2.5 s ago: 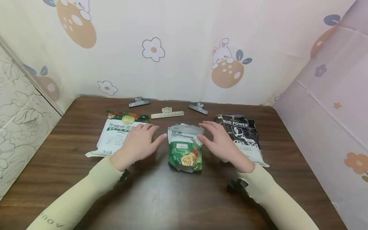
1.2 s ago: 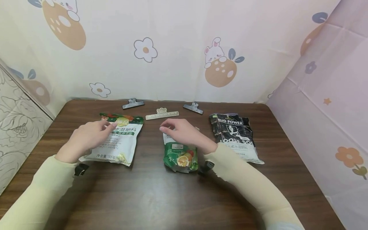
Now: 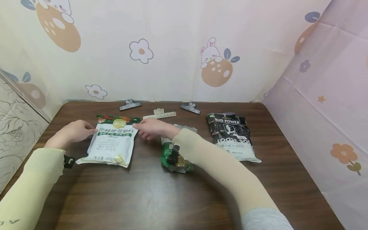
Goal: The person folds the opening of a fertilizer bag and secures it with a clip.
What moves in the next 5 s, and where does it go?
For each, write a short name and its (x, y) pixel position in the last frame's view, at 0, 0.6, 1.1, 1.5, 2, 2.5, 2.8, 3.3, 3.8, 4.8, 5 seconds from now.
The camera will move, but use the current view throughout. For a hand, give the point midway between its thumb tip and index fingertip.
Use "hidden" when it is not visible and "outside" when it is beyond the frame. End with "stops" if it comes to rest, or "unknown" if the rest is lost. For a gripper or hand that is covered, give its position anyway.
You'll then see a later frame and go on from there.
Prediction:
white fertilizer bag with green top band: (112, 142) (112, 142) (112, 142) (111, 144) (107, 145) (105, 144) (105, 142) (104, 137) (106, 131) stops
left hand: (97, 132) (101, 125) (101, 125) (100, 127) (93, 126) (89, 125) (85, 124) (80, 119) (80, 117) (80, 112) (79, 112)
right hand: (140, 127) (139, 126) (137, 133) (137, 133) (135, 132) (133, 132) (132, 132) (130, 129) (131, 124) (130, 117) (127, 117)

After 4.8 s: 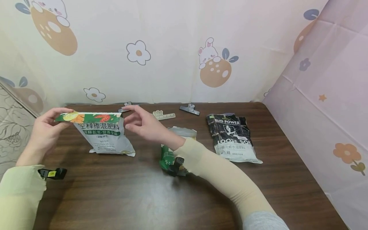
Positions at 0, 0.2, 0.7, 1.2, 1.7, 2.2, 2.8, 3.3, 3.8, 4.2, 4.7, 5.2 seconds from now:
white fertilizer bag with green top band: (103, 135) (103, 135) (103, 135) (103, 135) (103, 136) (97, 141) (97, 138) (103, 137) stops
right hand: (128, 119) (124, 120) (120, 119) (121, 121) (112, 121) (91, 124) (97, 127) (113, 125) (115, 128) (113, 131) (117, 113) (132, 108)

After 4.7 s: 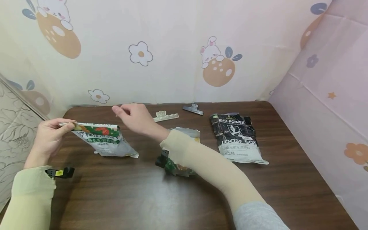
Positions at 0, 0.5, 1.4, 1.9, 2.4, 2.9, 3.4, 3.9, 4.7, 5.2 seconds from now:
black bag clip: (133, 107) (133, 107) (132, 108) (130, 115) (129, 118) (129, 120) (127, 115) (115, 105) (92, 116) (86, 118)
right hand: (120, 114) (135, 109) (136, 111) (135, 115) (134, 118) (134, 120) (132, 114) (121, 103) (96, 111) (94, 113)

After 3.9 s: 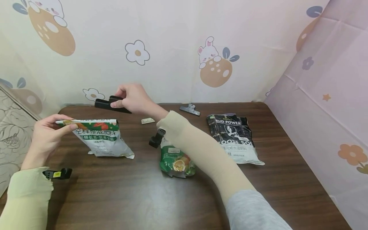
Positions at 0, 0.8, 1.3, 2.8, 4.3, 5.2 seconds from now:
black bag clip: (111, 105) (81, 115) (77, 118) (80, 121) (89, 119) (94, 114)
left hand: (79, 123) (79, 123) (79, 122) (82, 125) (85, 125) (88, 125)
right hand: (117, 102) (91, 111) (89, 113) (90, 121) (113, 119) (124, 132)

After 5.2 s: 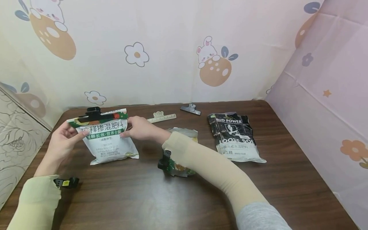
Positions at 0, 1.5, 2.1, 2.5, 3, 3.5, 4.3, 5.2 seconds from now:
white fertilizer bag with green top band: (106, 139) (113, 142) (112, 143) (108, 142) stops
black bag clip: (95, 116) (114, 119) stops
green and white urea fertilizer bag: (177, 165) (177, 165) (177, 165) (177, 165) (177, 165) (177, 165) (177, 165) (172, 151)
left hand: (90, 127) (99, 132) (96, 132) (96, 131) (111, 127) (142, 125) (165, 132) (169, 135)
right hand: (125, 133) (132, 143) (134, 143) (135, 141) (150, 130) (172, 126) (200, 126) (200, 135)

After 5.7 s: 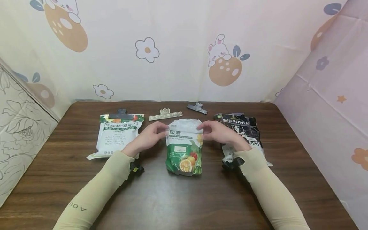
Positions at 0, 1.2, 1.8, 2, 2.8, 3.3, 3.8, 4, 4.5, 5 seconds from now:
green and white urea fertilizer bag: (185, 148) (182, 148) (180, 138) (179, 138) (178, 141) (181, 141) (179, 142) stops
left hand: (174, 131) (172, 125) (168, 120) (167, 120) (171, 129) (174, 127) (175, 129) (176, 131) (176, 135) (177, 136)
right hand: (205, 134) (207, 131) (212, 123) (212, 122) (211, 127) (209, 127) (184, 133) (185, 135) (194, 137) (206, 137)

